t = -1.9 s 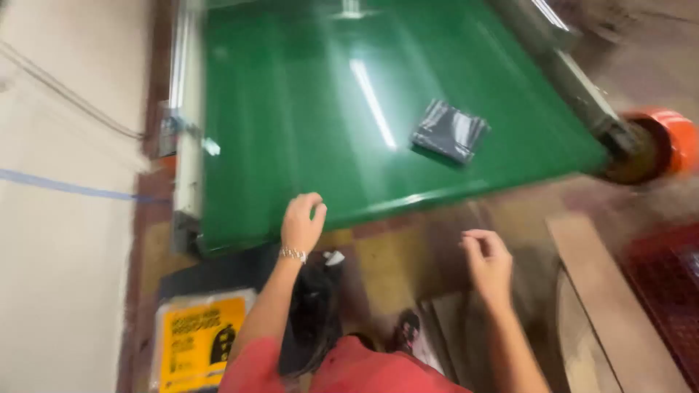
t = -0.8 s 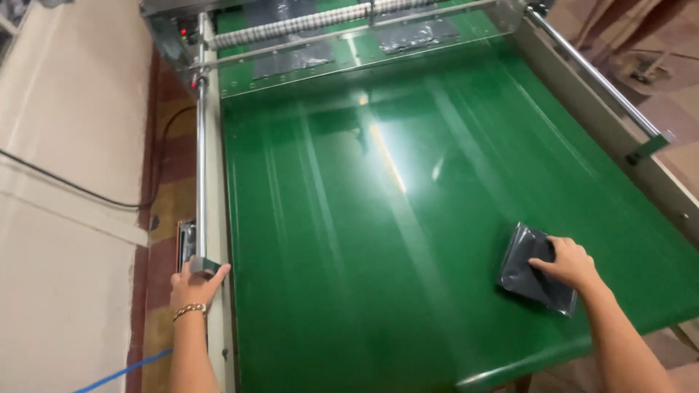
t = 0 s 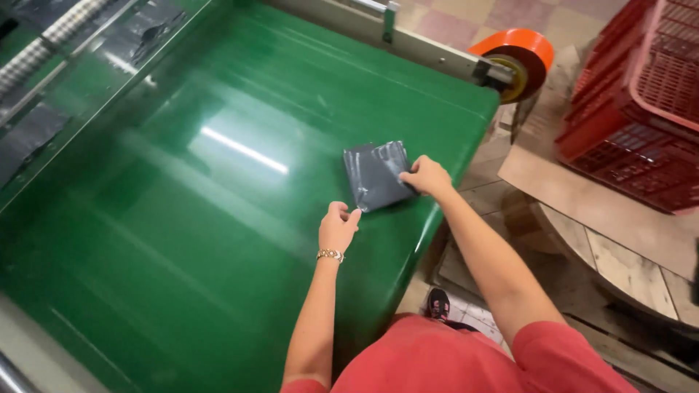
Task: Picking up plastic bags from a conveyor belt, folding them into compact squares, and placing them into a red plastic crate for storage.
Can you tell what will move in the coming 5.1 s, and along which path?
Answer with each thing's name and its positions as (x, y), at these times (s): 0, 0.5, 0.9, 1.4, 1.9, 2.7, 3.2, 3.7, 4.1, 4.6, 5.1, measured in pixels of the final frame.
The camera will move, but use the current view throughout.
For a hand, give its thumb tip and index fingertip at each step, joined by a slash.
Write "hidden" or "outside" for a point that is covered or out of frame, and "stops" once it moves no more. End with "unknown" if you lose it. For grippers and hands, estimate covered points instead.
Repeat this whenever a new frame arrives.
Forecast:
folded black plastic bag bundle: (379, 176) (383, 176) (387, 177) (508, 214) (590, 219) (612, 212) (604, 213) stops
yellow cracker: hidden hidden hidden hidden hidden hidden hidden hidden (640, 211) (693, 235) hidden
left hand: (360, 212)/(347, 212) (363, 209)/(357, 212) (375, 179)/(353, 175) (491, 212)/(497, 200) (570, 236)/(574, 222) (526, 287)/(521, 283) (477, 312)/(469, 308) (483, 311)/(477, 303) (515, 294)/(511, 287) (545, 283)/(538, 276) (492, 299)/(485, 294)
right hand: (400, 177)/(413, 171) (409, 183)/(413, 175) (415, 188)/(421, 170) (516, 216)/(514, 185) (611, 221)/(617, 219) (583, 208)/(602, 178) outside/(642, 326) outside (625, 224)/(629, 227) (688, 248)/(680, 239) (499, 250)/(505, 251)

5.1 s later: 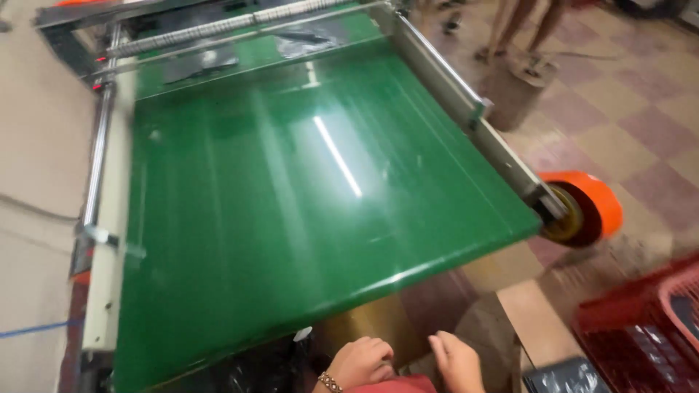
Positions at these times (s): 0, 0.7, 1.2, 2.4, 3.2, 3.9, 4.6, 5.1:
black plastic bag: (309, 39) (309, 39) (309, 39) (309, 39) (392, 188) (403, 189) (399, 193) (382, 163)
left hand: (388, 368)/(386, 360) (284, 330)/(273, 280) (301, 303)/(306, 283) (350, 225)/(360, 218) (399, 228)/(400, 232) (406, 228)/(407, 233) (432, 264)/(437, 229) (347, 173)/(373, 181)
right hand: (434, 341)/(440, 348) (244, 301)/(235, 301) (272, 250)/(268, 244) (415, 237)/(418, 226) (456, 247)/(468, 235) (421, 248)/(431, 261) (440, 277)/(433, 278) (399, 175)/(402, 181)

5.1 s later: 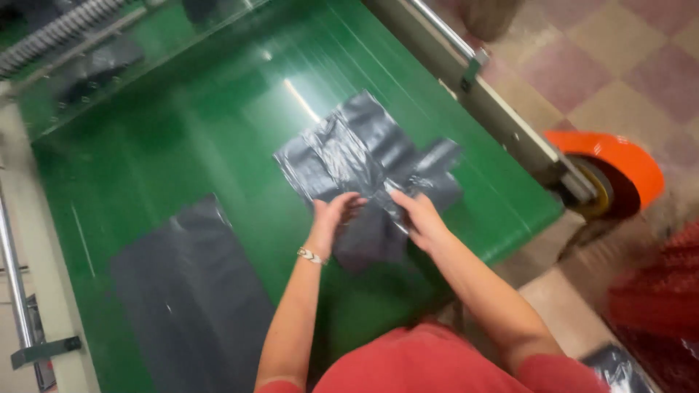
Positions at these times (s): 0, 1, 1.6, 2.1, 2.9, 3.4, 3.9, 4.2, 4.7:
black plastic bag: (366, 175) (347, 159) (355, 170) (368, 182) (361, 185) (388, 200) (388, 197) (373, 206) (373, 206)
black plastic bag: (194, 300) (194, 300) (194, 300) (194, 300) (194, 300) (194, 300) (194, 300) (194, 300) (210, 320)
left hand: (324, 199)/(358, 195) (310, 164)/(292, 148) (306, 170)/(333, 167) (308, 204)/(294, 201) (363, 240)/(342, 211) (358, 203)/(369, 214) (356, 209)/(338, 203) outside outside
right hand: (391, 190)/(394, 192) (365, 118)/(382, 102) (381, 121)/(379, 108) (439, 167)/(421, 165) (393, 164)/(392, 138) (405, 237)/(397, 233) (423, 217)/(431, 203) (329, 363)/(306, 355) outside

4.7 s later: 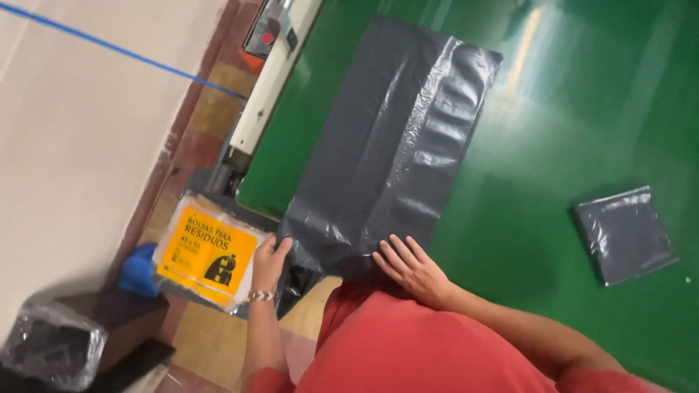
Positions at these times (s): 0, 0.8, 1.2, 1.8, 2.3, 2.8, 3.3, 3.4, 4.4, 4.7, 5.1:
black plastic bag: (388, 153) (413, 119) (413, 119) (392, 127) (397, 132) (388, 130) (395, 161) (399, 157) (562, 218) (592, 222) (582, 218)
left hand: (288, 240)/(288, 238) (373, 57)/(371, 34) (371, 48)/(374, 30) (342, 37)/(381, 68) (391, 109)/(390, 80) (347, 146)/(347, 117) (381, 137)/(380, 161) (380, 120)/(383, 142) (582, 208)/(568, 197) (628, 213)/(609, 204) (626, 212)/(611, 197)
right hand: (388, 279)/(376, 257) (474, 91)/(485, 93) (472, 75)/(503, 53) (458, 116)/(458, 106) (413, 143)/(426, 124) (426, 141)/(457, 113) (395, 196)/(386, 184) (412, 185)/(405, 182) (609, 265)/(664, 267) (644, 266)/outside (648, 266)/outside

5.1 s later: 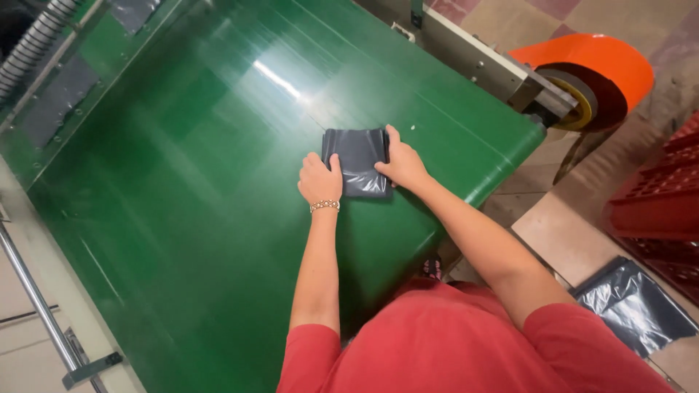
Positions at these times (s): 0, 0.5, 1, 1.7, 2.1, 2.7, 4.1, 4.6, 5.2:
black plastic bag: (357, 163) (364, 181) (447, 321) (648, 329) (644, 320) (652, 319) hidden (617, 317) (617, 317)
left hand: (336, 156)/(320, 163) (352, 179)/(340, 174) (456, 313)/(427, 258) (604, 314)/(589, 304) (601, 309)/(583, 298) (667, 334)/(680, 298) outside/(294, 384) (329, 372)/(323, 356) (384, 292)/(387, 278)
right hand: (372, 170)/(386, 128) (368, 188)/(360, 127) (463, 314)/(471, 307) (671, 336)/(681, 331) (669, 328)/(679, 319) outside outside (366, 269)/(367, 254) (458, 209)/(494, 188)

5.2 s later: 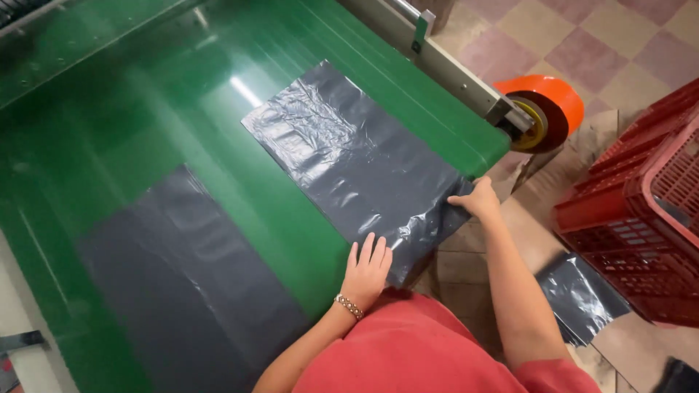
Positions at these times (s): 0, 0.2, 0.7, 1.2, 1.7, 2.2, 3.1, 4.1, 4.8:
black plastic bag: (358, 169) (360, 150) (344, 52) (308, 85) (301, 72) (330, 78) (340, 104) (358, 139) (346, 147)
left hand: (384, 262)/(388, 248) (399, 254)/(403, 245) (349, 204)/(352, 202) (264, 125)/(255, 129) (328, 129)/(316, 117) (256, 152)/(289, 142) (352, 157)/(321, 136) (338, 154)/(331, 161) (338, 278)/(313, 263)
right hand: (447, 198)/(477, 184) (449, 195)/(466, 188) (431, 130)/(432, 115) (326, 72)/(332, 67) (326, 88)/(337, 75) (371, 102)/(365, 94) (330, 147)/(329, 114) (382, 163)/(376, 165) (347, 251)/(336, 242)

